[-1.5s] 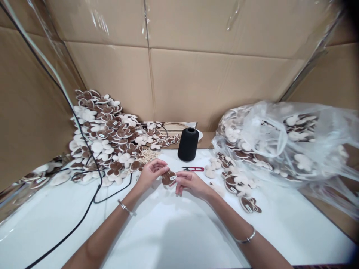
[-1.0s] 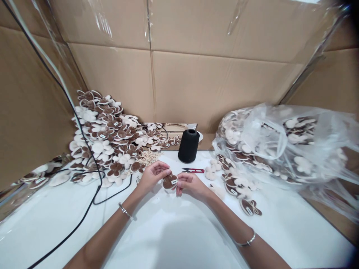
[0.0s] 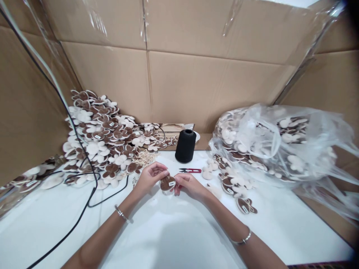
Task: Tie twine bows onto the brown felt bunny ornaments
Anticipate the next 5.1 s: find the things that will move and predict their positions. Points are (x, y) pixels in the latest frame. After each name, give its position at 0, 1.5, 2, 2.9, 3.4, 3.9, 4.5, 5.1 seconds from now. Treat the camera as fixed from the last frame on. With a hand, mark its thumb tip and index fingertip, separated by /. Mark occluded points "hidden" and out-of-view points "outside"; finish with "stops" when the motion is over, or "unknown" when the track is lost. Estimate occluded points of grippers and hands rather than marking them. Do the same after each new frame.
brown felt bunny ornament: (167, 183) (171, 175) (173, 171) (170, 168) (170, 167) (175, 176) stops
left hand: (169, 173)/(165, 170) (174, 183)/(172, 180) (172, 178)/(170, 169) (167, 170)/(165, 167) (167, 170)/(164, 167) (171, 176)/(170, 173) (177, 186)/(171, 188) (174, 177)/(170, 186)
right hand: (176, 177)/(174, 185) (176, 175)/(178, 180) (178, 172)/(177, 176) (179, 174)/(177, 172) (178, 176)/(175, 173) (175, 176)/(178, 183) (173, 178)/(178, 187) (175, 175)/(179, 183)

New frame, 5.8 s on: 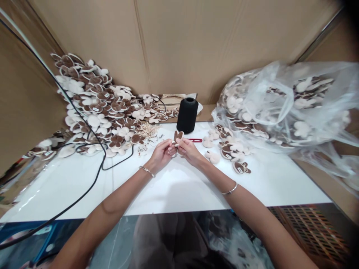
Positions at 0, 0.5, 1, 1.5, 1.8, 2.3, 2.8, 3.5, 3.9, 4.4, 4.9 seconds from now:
brown felt bunny ornament: (177, 140) (176, 141) (175, 141) (176, 141) (181, 136) (181, 135) (177, 139) (173, 151) (176, 151) stops
small twine bow: hidden hidden hidden hidden hidden hidden (143, 130) (169, 145) (174, 148) stops
left hand: (174, 140)/(168, 148) (175, 144)/(170, 152) (176, 143)/(173, 151) (174, 142)/(172, 150) (162, 132)/(160, 141) (147, 131)/(147, 131) (147, 130)/(147, 134) (170, 144)/(170, 143) (171, 149)/(175, 150) stops
right hand: (177, 139)/(181, 146) (176, 142)/(179, 148) (176, 142)/(177, 150) (177, 141)/(178, 148) (184, 135)/(186, 141) (184, 134)/(186, 143) (180, 139)/(183, 142) (176, 146)/(180, 149) (180, 147)/(179, 145) (185, 152)/(176, 150) (186, 151)/(177, 150)

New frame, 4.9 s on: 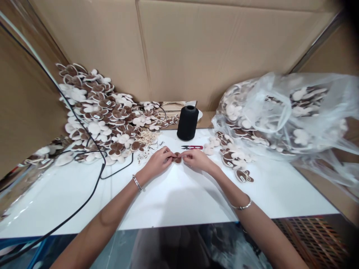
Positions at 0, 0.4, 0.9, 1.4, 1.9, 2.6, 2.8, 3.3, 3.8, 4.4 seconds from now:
right hand: (187, 158)/(178, 158) (186, 158)/(178, 158) (185, 159)/(178, 159) (186, 159)/(180, 159) (182, 160)/(177, 160) (177, 162)/(180, 161) stops

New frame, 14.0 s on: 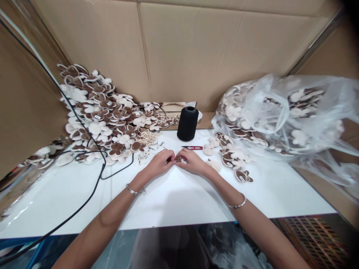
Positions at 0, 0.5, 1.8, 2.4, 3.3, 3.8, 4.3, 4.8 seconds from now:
brown felt bunny ornament: (178, 159) (178, 159) (175, 160) (175, 160) (175, 161) (175, 161) (170, 141) (170, 138)
left hand: (174, 161)/(172, 162) (175, 161)/(173, 162) (175, 161)/(174, 161) (181, 127)/(178, 126) (173, 134)/(166, 140) (177, 147)/(176, 153) (169, 153)/(170, 160) (167, 153)/(168, 159)
right hand: (177, 163)/(177, 160) (177, 162)/(178, 161) (175, 162)/(177, 161) (177, 161)/(177, 161) (177, 162)/(177, 161) (177, 162)/(177, 161) (173, 142)/(172, 143) (172, 140)/(172, 140)

